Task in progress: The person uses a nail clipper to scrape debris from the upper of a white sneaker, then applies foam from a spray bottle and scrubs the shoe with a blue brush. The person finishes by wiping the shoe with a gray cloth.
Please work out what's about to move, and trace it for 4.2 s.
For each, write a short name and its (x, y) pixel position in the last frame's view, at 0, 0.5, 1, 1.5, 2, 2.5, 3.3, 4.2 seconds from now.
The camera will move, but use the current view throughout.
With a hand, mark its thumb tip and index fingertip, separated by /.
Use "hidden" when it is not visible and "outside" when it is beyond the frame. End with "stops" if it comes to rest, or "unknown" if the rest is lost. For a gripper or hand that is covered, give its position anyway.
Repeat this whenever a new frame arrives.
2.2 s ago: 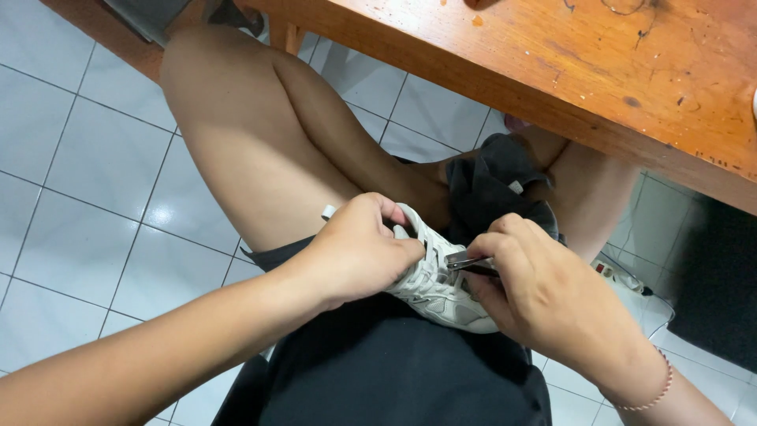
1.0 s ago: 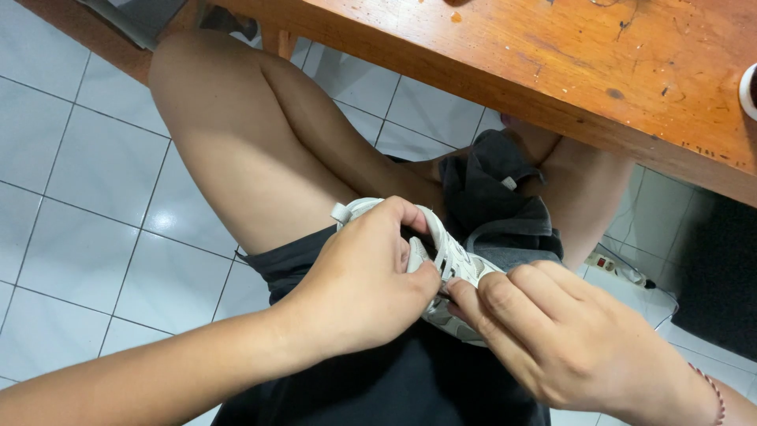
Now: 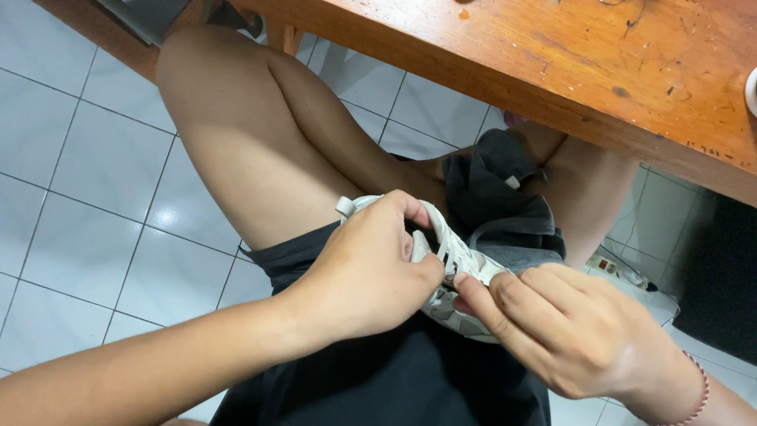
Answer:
white New Balance sneaker: (447, 267) (447, 265) (448, 267) (446, 267) (449, 267) (447, 268) (396, 274) (399, 275)
metal nail clipper: (453, 285) (461, 284) (469, 284) (455, 286) (461, 290) (457, 282) (436, 274) (446, 266)
left hand: (424, 260)/(428, 235) (430, 261)/(430, 235) (429, 263)/(429, 237) (429, 263)/(427, 239) (429, 262)/(429, 237) (425, 257)/(429, 236) (379, 239)/(381, 232) (387, 256)/(383, 253)
right hand: (500, 314)/(466, 279) (473, 304)/(471, 267) (486, 289)/(474, 263) (486, 298)/(458, 270) (486, 293)/(467, 269) (494, 282)/(466, 267) (424, 285)/(424, 265) (441, 281)/(432, 251)

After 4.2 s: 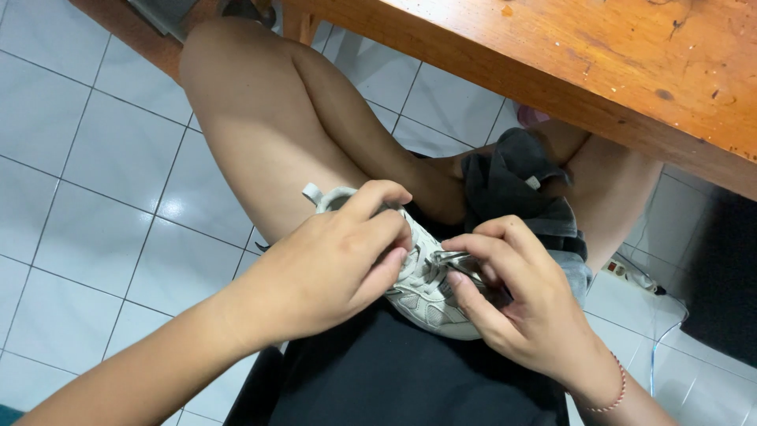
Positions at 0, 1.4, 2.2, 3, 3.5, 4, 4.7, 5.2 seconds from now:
white New Balance sneaker: (412, 270) (395, 266) (392, 269) stops
metal nail clipper: (459, 263) (419, 265) (400, 261) (424, 274) (402, 266) (420, 269) (415, 278) (407, 270)
left hand: (400, 251)/(395, 248) (390, 239)/(394, 246) (386, 236)/(387, 243) (390, 237)/(392, 241) (387, 235)/(389, 240) (391, 238)/(392, 242) (393, 238)/(395, 239) (387, 232)/(389, 237)
right hand: (453, 277)/(445, 247) (407, 273)/(413, 243) (408, 278)/(408, 254) (405, 285)/(412, 246) (396, 281)/(401, 253) (408, 281)/(413, 254) (392, 286)/(408, 246) (399, 284)/(407, 261)

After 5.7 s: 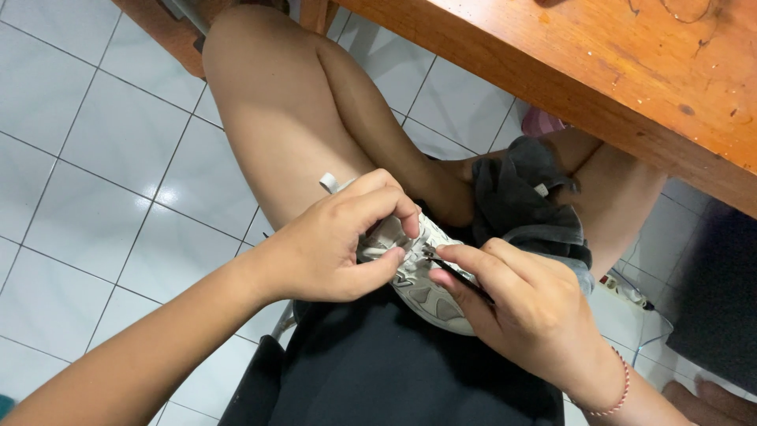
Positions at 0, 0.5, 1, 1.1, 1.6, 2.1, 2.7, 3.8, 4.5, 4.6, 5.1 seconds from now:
white New Balance sneaker: (408, 260) (409, 255) (419, 262) (417, 261) (420, 264) (417, 259) (427, 254) (464, 269) (466, 267) stops
metal nail clipper: (454, 270) (465, 260) (481, 242) (479, 241) (474, 249) (484, 248) (503, 266) (504, 266) (528, 250) (525, 251) (537, 270)
left hand: (393, 253)/(410, 240) (408, 264)/(426, 242) (406, 236)/(401, 244) (406, 231)/(401, 237) (408, 241)/(407, 248) (322, 178)/(314, 101) (409, 256)/(398, 239) (435, 262)/(394, 229) (436, 261)/(398, 236) (440, 272)/(406, 254) (423, 268)/(365, 235)
right hand: (437, 277)/(444, 250) (447, 276)/(460, 246) (474, 258)/(478, 231) (471, 259)/(476, 231) (466, 268)/(471, 240) (475, 266)/(478, 237) (504, 294)/(509, 252) (495, 286)/(491, 243) (515, 266)/(543, 236) (511, 267)/(542, 235) (519, 288)/(551, 255)

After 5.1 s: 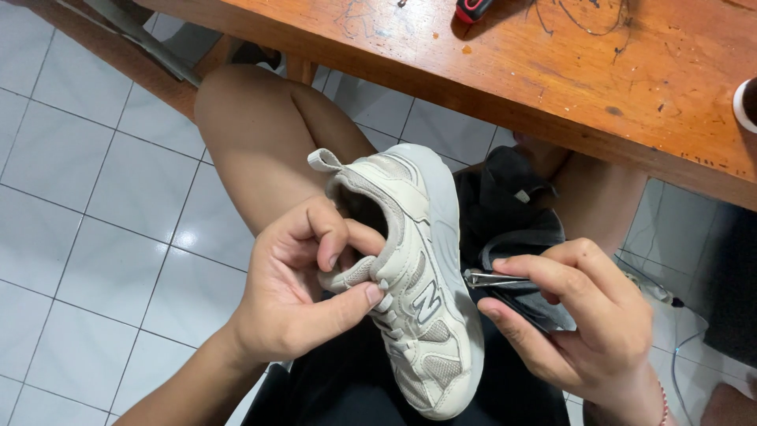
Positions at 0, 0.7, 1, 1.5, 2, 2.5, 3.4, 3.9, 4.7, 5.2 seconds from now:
white New Balance sneaker: (416, 282) (402, 241) (392, 233) (392, 235) (392, 236) (395, 237) (394, 235) (392, 234) (399, 240) (374, 217)
metal nail clipper: (494, 282) (478, 290) (476, 293) (477, 296) (477, 297) (480, 297) (476, 298) (473, 291) (494, 279) (485, 225)
left hand: (379, 290)/(321, 265) (394, 286)/(350, 315) (407, 305)/(366, 349) (411, 309)/(374, 359) (412, 306)/(374, 359) (411, 308)/(375, 359) (411, 305)/(372, 357) (411, 306)/(370, 356) (404, 282)/(360, 326) (357, 215)/(319, 213)
right hand: (481, 300)/(505, 266) (464, 305)/(484, 278) (460, 309)/(481, 280) (462, 311)/(484, 282) (460, 311)/(484, 284) (463, 314)/(484, 285) (464, 313)/(479, 285) (456, 316)/(484, 280) (482, 305)/(496, 266) (488, 243)/(483, 217)

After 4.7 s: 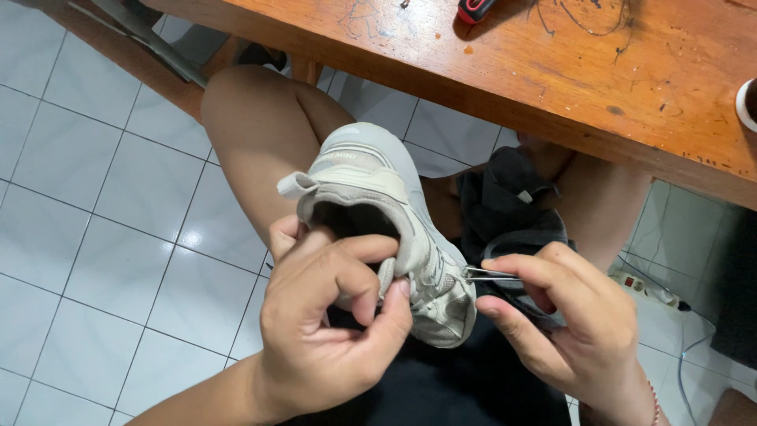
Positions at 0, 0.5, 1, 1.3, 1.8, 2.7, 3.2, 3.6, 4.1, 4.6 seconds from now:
white New Balance sneaker: (396, 237) (374, 215) (385, 239) (393, 245) (416, 263) (415, 265) (429, 266) (407, 251) (444, 260) (541, 260)
metal nail clipper: (492, 277) (485, 224) (498, 236) (533, 303) (516, 190) (530, 202) (566, 222) (557, 198) (617, 100) (617, 100)
left hand: (401, 278)/(357, 321) (357, 213)/(319, 210) (381, 272)/(393, 233) (399, 294)/(374, 271) (395, 319)/(402, 247) (389, 292)/(433, 275) (399, 339)/(459, 258) (408, 291)/(444, 238) (425, 287)/(474, 229) (489, 404)/(487, 283)
right hand: (480, 303)/(494, 264) (487, 241)/(483, 216) (505, 258)/(497, 226) (541, 315)/(534, 278) (528, 202)/(510, 189) (544, 220)/(518, 199) (584, 239)/(544, 210) (547, 217)/(562, 185) (612, 94)/(672, 19) (676, 233)/(615, 182)

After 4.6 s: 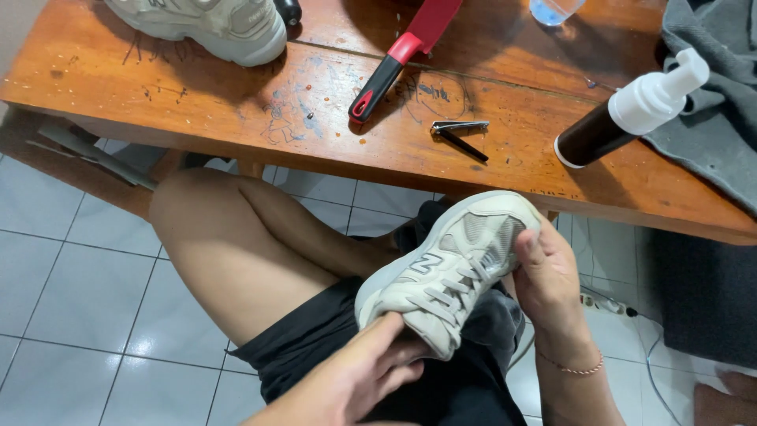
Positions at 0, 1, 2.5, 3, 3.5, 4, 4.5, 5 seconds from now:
white New Balance sneaker: (447, 272) (317, 246) (284, 239) (333, 259) (361, 289) (367, 294) (368, 298) (294, 254)
black shoe tree: (287, 11) outside (425, 300) (413, 297) (432, 336) (424, 338) (426, 353) (356, 350)
left hand: (420, 389)/(416, 301) (229, 201)/(332, 173) (178, 239)/(256, 154) (247, 245)/(340, 196) (291, 251)/(351, 188) (303, 244)/(373, 202) (302, 232)/(371, 200) (207, 179)/(303, 148)
right hand: (527, 234)/(491, 207) outside (471, 328)/(449, 314) (431, 317)/(414, 286) (426, 350)/(456, 357) (414, 343)/(448, 356) (422, 344)/(429, 361) (644, 222)/(645, 231)

